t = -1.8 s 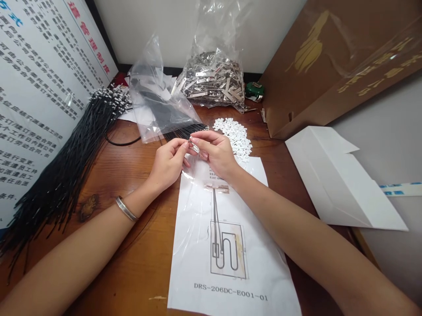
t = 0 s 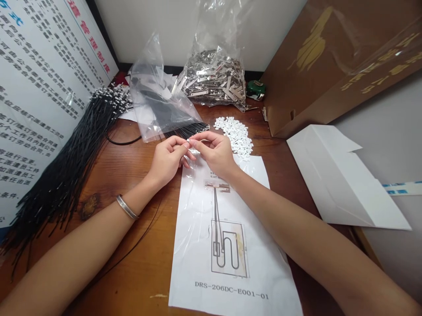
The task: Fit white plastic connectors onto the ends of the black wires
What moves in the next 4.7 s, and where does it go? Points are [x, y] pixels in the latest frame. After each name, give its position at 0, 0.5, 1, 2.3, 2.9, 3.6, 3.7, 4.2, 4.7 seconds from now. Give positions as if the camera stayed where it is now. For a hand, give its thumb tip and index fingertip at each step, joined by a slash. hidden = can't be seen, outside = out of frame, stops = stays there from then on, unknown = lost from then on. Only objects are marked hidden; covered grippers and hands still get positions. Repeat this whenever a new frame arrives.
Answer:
small white plastic connector: [189, 142] [190, 142] [190, 144] [200, 148] stops
left hand: [193, 143]/[188, 150] [190, 144]/[189, 149] [190, 144]/[189, 149] [205, 150]/[196, 156] [207, 151]/[198, 160] [207, 149]/[198, 159] [207, 149]/[197, 159] [206, 150]/[195, 159] [206, 152]/[193, 159]
right hand: [189, 141]/[190, 142] [190, 141]/[191, 144] [189, 143]/[190, 146] [200, 131]/[210, 159] [198, 132]/[210, 160] [198, 133]/[209, 161] [197, 133]/[209, 162] [195, 135]/[209, 160] [193, 133]/[205, 160]

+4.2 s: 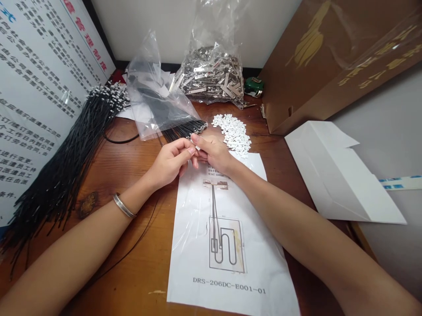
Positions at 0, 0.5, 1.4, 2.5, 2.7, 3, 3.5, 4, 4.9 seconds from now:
thin black wire: [150, 218] [144, 219] [149, 199] [149, 200] [148, 201] [148, 203] stops
right hand: [191, 132]/[206, 157] [189, 131]/[202, 157] [187, 135]/[197, 161] [186, 133]/[193, 160] [186, 132]/[194, 160] [185, 132]/[192, 159] [196, 120]/[203, 153] [190, 129]/[204, 155] [192, 144]/[199, 159]

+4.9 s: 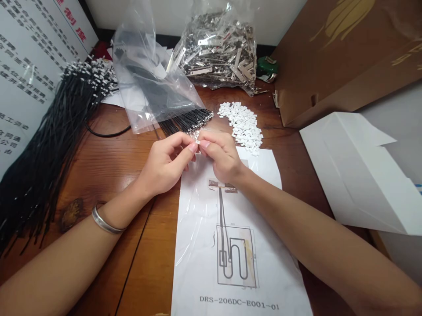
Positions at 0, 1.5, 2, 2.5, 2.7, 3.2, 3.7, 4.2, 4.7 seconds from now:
thin black wire: [146, 219] [152, 217] [148, 217] [150, 218] [149, 218] [170, 203] [166, 173] hidden hidden
left hand: [204, 146]/[195, 155] [201, 146]/[195, 156] [203, 146]/[195, 156] [201, 144]/[195, 154] [197, 142]/[193, 155] [208, 157]/[200, 170] [205, 142]/[190, 153] [61, 60]/[84, 107] [134, 107]/[133, 128]
right hand: [198, 141]/[207, 160] [200, 142]/[207, 161] [199, 142]/[205, 162] [202, 136]/[210, 155] [203, 135]/[211, 153] [235, 101]/[227, 125] [236, 100]/[226, 126] [237, 98]/[219, 121] [219, 104]/[214, 127]

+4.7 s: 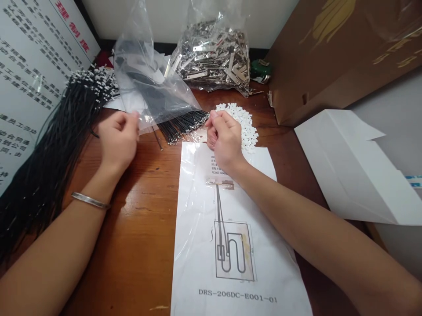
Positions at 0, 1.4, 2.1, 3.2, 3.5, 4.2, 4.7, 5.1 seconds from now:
thin black wire: hidden hidden hidden [191, 129] [182, 127] [212, 140] [199, 161] [198, 150]
left hand: [134, 111]/[133, 130] [176, 133]/[173, 146] unknown
right hand: [212, 105]/[209, 127] [149, 205]/[130, 200] [167, 176]/[143, 167] [223, 103]/[211, 107] [185, 142]/[183, 131] [220, 104]/[225, 114] [199, 125]/[202, 130] [207, 114]/[206, 122]

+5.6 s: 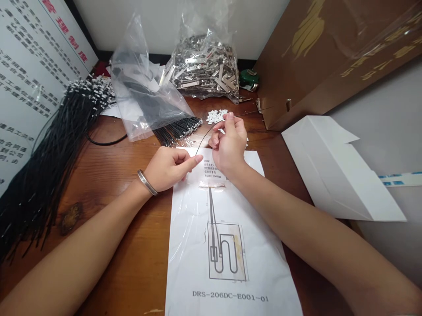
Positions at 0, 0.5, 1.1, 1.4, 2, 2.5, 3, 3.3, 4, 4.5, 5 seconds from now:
thin black wire: [199, 147] [198, 147] [175, 176] [175, 187] [171, 202] [167, 214] [165, 215] [165, 215] [159, 216] [154, 216] [150, 219]
left hand: [203, 158]/[185, 176] [205, 153]/[182, 177] [201, 149]/[191, 167] [200, 150]/[190, 168] [198, 153]/[191, 171] [198, 152]/[191, 168] [200, 147]/[191, 164] [201, 147]/[190, 163] [193, 143]/[190, 160] [192, 142]/[192, 155] [198, 145]/[188, 153]
right hand: [231, 106]/[225, 120] [225, 106]/[220, 120] [190, 131]/[188, 141] [191, 129]/[181, 139] [194, 129]/[184, 133] [191, 133]/[183, 136] [187, 141]/[179, 142] [187, 140]/[179, 142] [186, 140]/[180, 143] [194, 127]/[188, 133] [187, 135]/[182, 139]

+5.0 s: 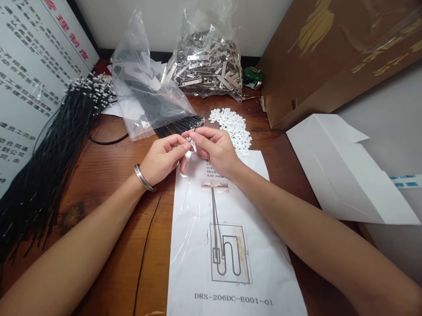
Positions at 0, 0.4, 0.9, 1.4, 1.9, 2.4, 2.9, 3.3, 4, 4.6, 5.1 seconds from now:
thin black wire: [152, 219] [170, 219] [170, 219] [167, 220] [166, 220] [166, 220] [166, 220] [164, 219] [162, 220] [162, 220] [162, 225]
small white plastic connector: [193, 144] [193, 144] [191, 148] [191, 146] [191, 144] [189, 140] [187, 138] [186, 137] [186, 137] [189, 140] [188, 140]
left hand: [201, 144]/[190, 153] [205, 146]/[189, 155] [203, 145]/[190, 157] [196, 144]/[189, 153] [198, 143]/[189, 151] [196, 145]/[190, 154] [199, 143]/[190, 152] [199, 141]/[189, 149] [193, 139]/[186, 148] stops
right hand: [190, 133]/[184, 138] [189, 134]/[183, 139] [188, 136]/[180, 141] [185, 140]/[175, 137] [192, 141]/[182, 137] [187, 135]/[190, 139] [186, 135]/[190, 140] [186, 135]/[190, 140] [186, 136]/[190, 140] [190, 138]/[186, 139] [187, 138]/[183, 137]

